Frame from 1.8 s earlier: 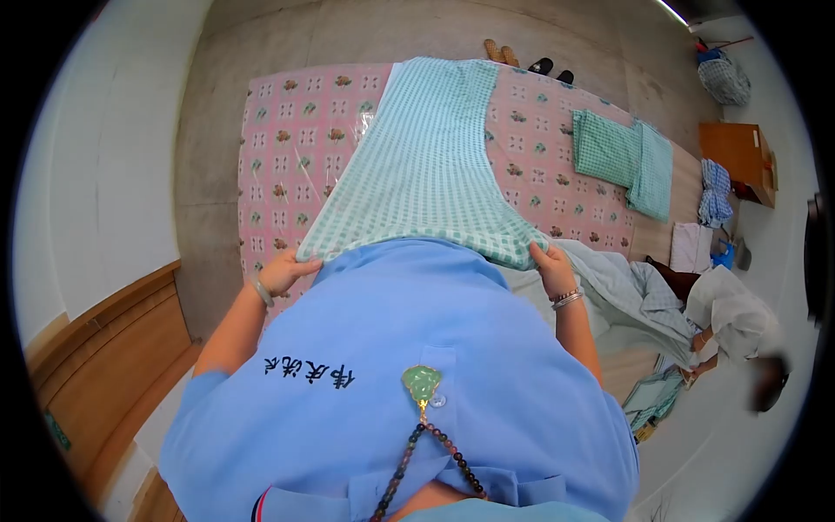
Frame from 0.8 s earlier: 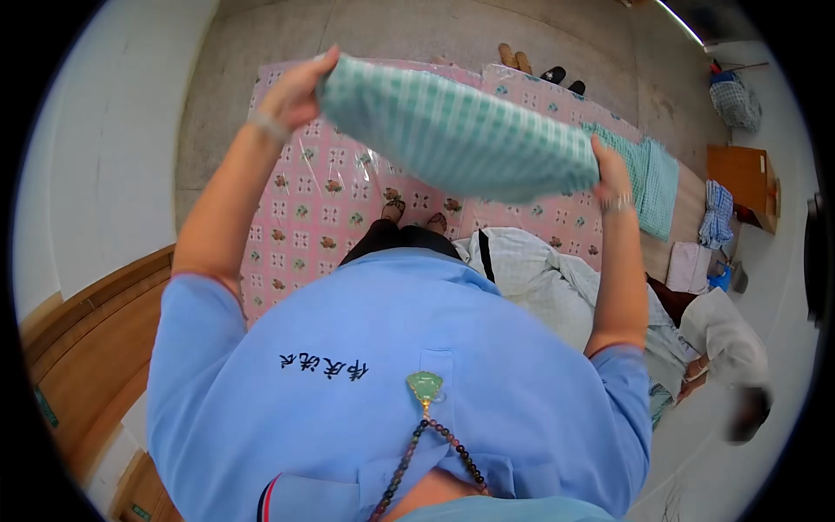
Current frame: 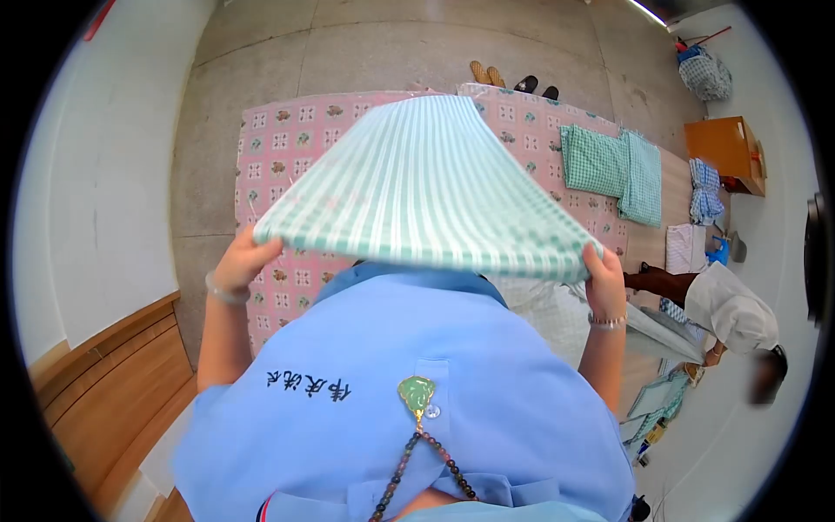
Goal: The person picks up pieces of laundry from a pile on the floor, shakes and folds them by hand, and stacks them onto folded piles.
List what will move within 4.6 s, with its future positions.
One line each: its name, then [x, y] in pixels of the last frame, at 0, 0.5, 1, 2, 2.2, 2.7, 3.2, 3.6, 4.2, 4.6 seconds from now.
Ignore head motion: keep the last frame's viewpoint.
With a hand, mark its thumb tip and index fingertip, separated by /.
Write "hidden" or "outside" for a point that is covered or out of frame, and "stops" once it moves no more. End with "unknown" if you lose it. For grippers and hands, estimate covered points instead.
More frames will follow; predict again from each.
pale teal checked sheet: [425, 193] [426, 158] [380, 113] [388, 289] [376, 293] [376, 238] [385, 225] [386, 224] [379, 228] [372, 313]
left hand: [279, 243]/[292, 220] [283, 55]/[299, 59] unknown
right hand: [590, 243]/[574, 242] [574, 95]/[571, 95] unknown

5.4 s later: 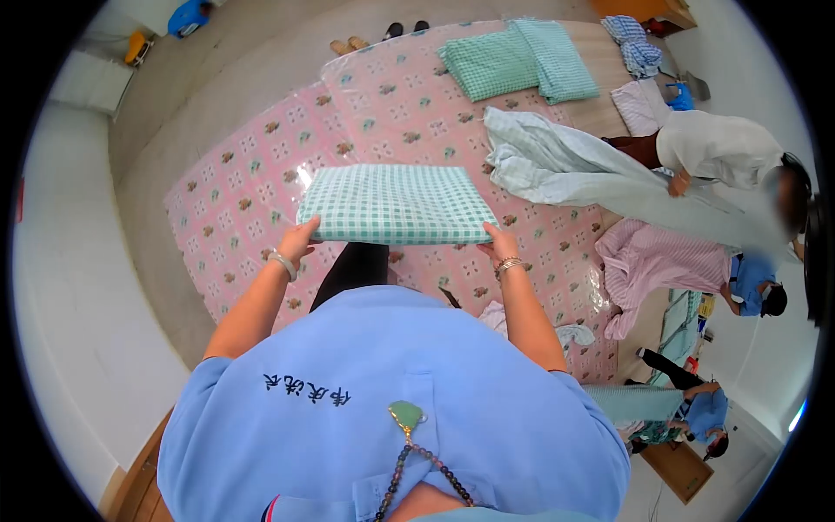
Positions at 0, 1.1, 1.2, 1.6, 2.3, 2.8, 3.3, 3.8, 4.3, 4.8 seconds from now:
pale teal checked sheet: [397, 204] [493, 50] [491, 65] stops
left hand: [316, 217]/[320, 226] [509, 29]/[501, 37] [497, 57]/[491, 51] [490, 42]/[483, 47] [551, 81]/[546, 82] [446, 324]/[445, 322] [493, 356]/[492, 345] [504, 442]/[502, 434] [525, 412]/[520, 408] [561, 429]/[557, 424]
right hand: [486, 223]/[482, 226] [604, 37]/[604, 42] [592, 75]/[594, 79] [576, 140]/[576, 143] [411, 232]/[405, 231] [291, 347]/[290, 341] [301, 332]/[301, 331] [398, 464]/[395, 457] [435, 484]/[434, 482] [536, 470]/[534, 467]

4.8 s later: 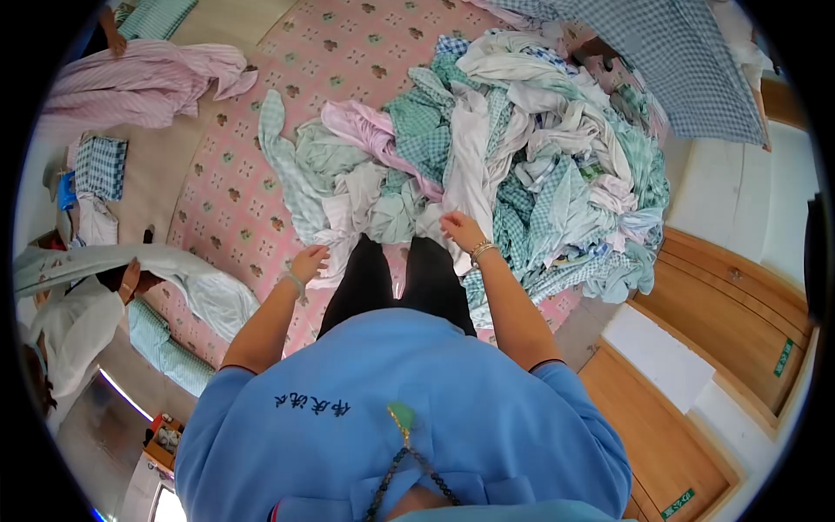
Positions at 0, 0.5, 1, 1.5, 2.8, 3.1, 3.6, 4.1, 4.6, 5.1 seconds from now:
green gingham sheet: [449, 70] [449, 70] [441, 71] [458, 84] [531, 130] [559, 181] [392, 374] [361, 457] [385, 492] [331, 512]
left hand: [328, 255]/[330, 255] [367, 244]/[363, 244] [343, 251]/[337, 249] [354, 224]/[349, 221] [518, 151]/[516, 155] [531, 215]/[531, 207] [344, 468]/[356, 445] [322, 441]/[319, 417] [294, 455]/[304, 448] [296, 489]/[293, 479]
right hand: [444, 222]/[443, 220] [474, 107]/[477, 102] [454, 81]/[453, 69] [482, 108]/[485, 109] [597, 165]/[592, 162] [659, 189]/[656, 189] [462, 288]/[428, 290] [397, 471]/[390, 459] [492, 490]/[485, 481] outside/[369, 520]

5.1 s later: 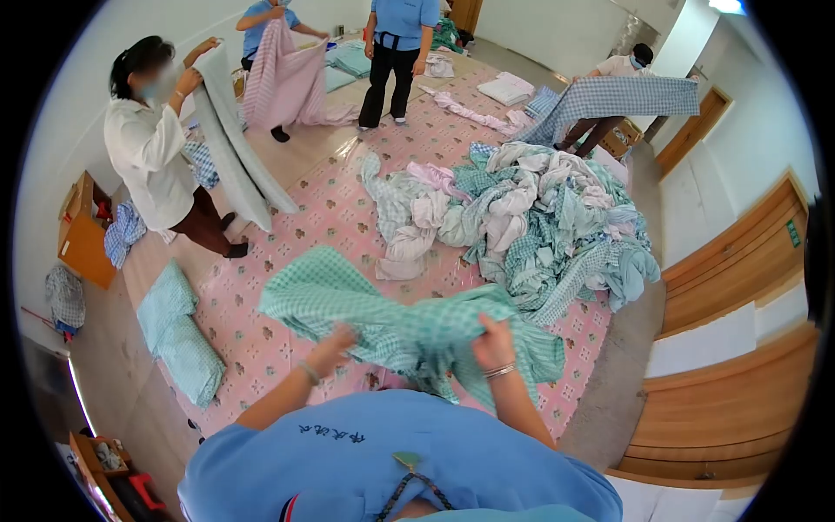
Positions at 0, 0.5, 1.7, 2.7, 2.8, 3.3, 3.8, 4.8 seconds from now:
green gingham sheet: [411, 329] [416, 427] outside outside outside outside outside outside
left hand: [341, 338]/[344, 325] [376, 414]/[375, 394] [243, 499]/[243, 492] outside outside outside outside outside
right hand: [484, 314]/[487, 306] [504, 422]/[503, 414] outside outside outside outside outside outside

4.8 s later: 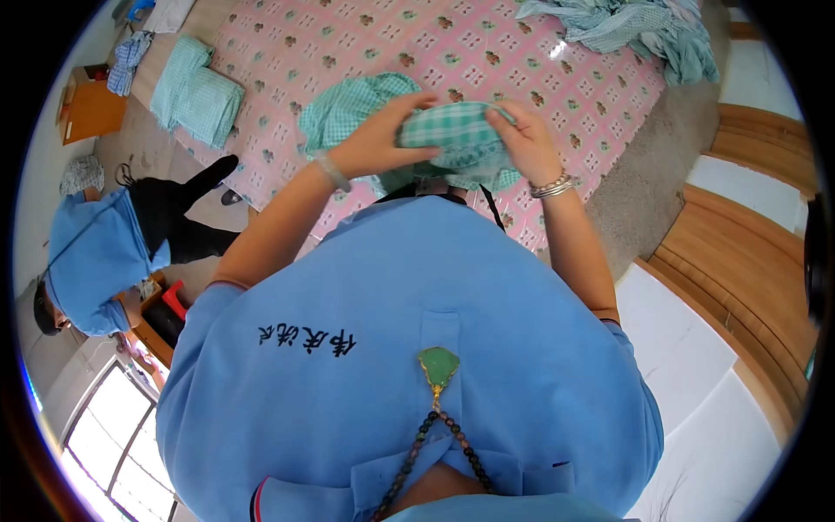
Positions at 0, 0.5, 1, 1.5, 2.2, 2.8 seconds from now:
green gingham sheet: [411, 133] [408, 134] [349, 148] [350, 147] [337, 134] [362, 139]
left hand: [431, 138]/[434, 100] [413, 113]/[416, 109] unknown
right hand: [488, 116]/[484, 110] [451, 145]/[451, 134] [513, 160]/[512, 153] [566, 141]/[554, 122] [428, 155]/[433, 143] [515, 135]/[519, 127]

